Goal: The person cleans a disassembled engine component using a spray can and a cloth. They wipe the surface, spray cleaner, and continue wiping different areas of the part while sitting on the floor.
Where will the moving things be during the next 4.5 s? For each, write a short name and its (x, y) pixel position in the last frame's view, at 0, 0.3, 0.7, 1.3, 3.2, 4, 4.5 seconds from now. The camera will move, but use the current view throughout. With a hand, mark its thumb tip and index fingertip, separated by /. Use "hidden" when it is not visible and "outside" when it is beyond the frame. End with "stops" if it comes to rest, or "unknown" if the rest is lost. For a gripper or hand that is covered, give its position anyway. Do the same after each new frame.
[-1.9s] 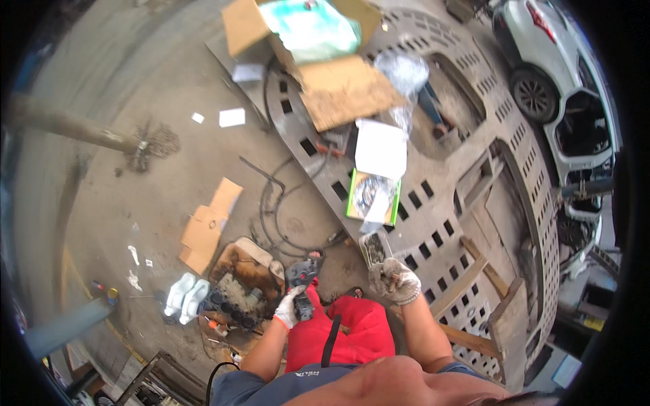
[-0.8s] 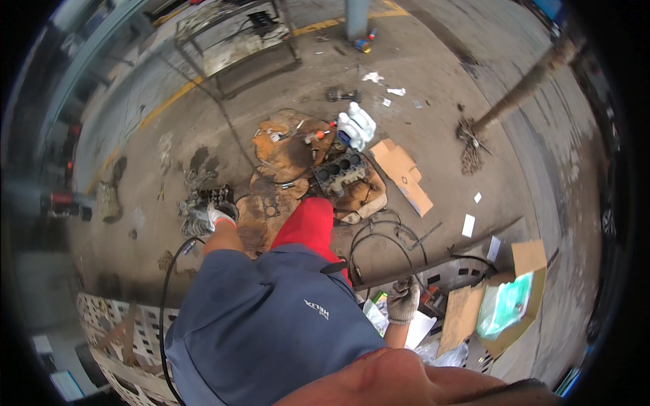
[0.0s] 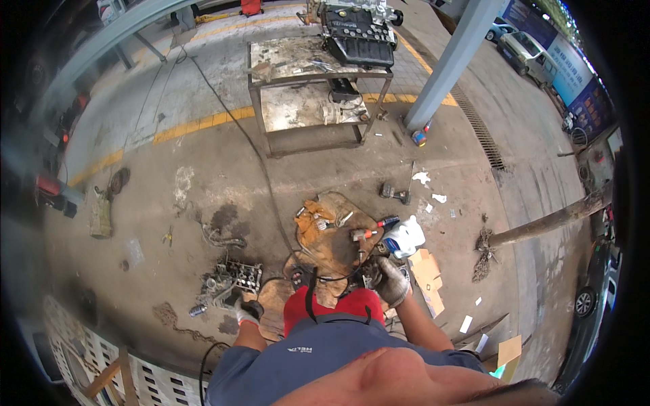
black metal engine mount bracket: (247, 307) (262, 251) (290, 153) (363, 56) (370, 65) (369, 73) (373, 76)
left hand: (236, 297)/(244, 301) (257, 247)/(261, 251) (284, 152)/(292, 158) (360, 57)/(363, 60) (367, 72)/(374, 67) (363, 75)/(372, 79) (369, 76)/(375, 85)
right hand: (385, 263)/(379, 262) (370, 204)/(364, 204) (372, 135)/(366, 134) (399, 73)/(397, 74) (376, 42)/(375, 40) (379, 52)/(379, 49) (386, 54)/(388, 53)

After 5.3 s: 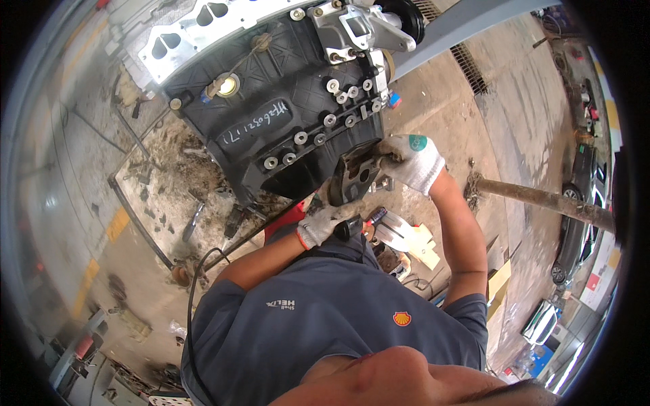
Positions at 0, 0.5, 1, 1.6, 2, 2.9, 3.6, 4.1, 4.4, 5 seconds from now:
black metal engine mount bracket: (350, 187) (348, 190) (340, 188) (335, 179) (325, 162) (335, 166) (339, 168) (334, 169) (331, 170) (328, 163)
small steel bolt: (378, 159) (380, 173) (371, 173) (375, 165) (370, 136) hidden hidden hidden hidden hidden
left hand: (346, 213)/(356, 203) (344, 216)/(348, 204) (334, 211)/(343, 205) (328, 204)/(341, 196) (319, 184)/(329, 175) (334, 190)/(344, 178) (338, 196)/(351, 181) (336, 198)/(344, 184) (330, 190)/(340, 188) (326, 180)/(335, 182)
right hand: (381, 163)/(380, 152) (386, 180)/(383, 171) (367, 183)/(373, 176) (380, 173)/(381, 164) (375, 149)/(376, 137) (351, 137)/(347, 122) (354, 134)/(347, 119) (352, 138)/(347, 123) stops

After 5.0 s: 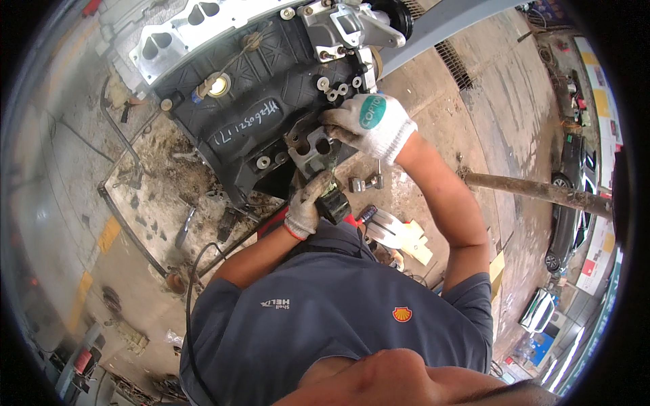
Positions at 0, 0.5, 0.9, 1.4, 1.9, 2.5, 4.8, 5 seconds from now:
left hand: (316, 180)/(325, 181) (316, 175)/(326, 180) (306, 174)/(323, 181) (318, 179)/(326, 182) (327, 188)/(338, 176) (310, 172)/(324, 176) (326, 189)/(337, 180) (326, 190)/(337, 181)
right hand: (336, 132)/(333, 118) (357, 116)/(354, 109) (341, 136)/(333, 124) (338, 135)/(333, 119) (342, 131)/(329, 116) (323, 133)/(333, 126) (338, 133)/(335, 118) (341, 135)/(331, 116)

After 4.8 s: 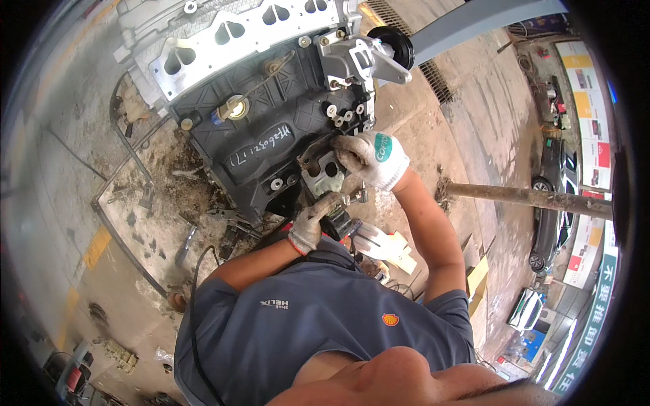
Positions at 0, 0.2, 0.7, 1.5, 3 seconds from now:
black metal engine mount bracket: (325, 183) (325, 183) (319, 186) (309, 182) (295, 183)
left hand: (324, 206)/(334, 198) (325, 207)/(334, 199) (322, 201)/(333, 199) (305, 188)/(320, 191) (283, 183)/(296, 181)
right hand: (341, 156)/(338, 142) (344, 158)/(336, 140) (337, 160)/(338, 144) (328, 158)/(325, 144) (316, 155)/(316, 143)

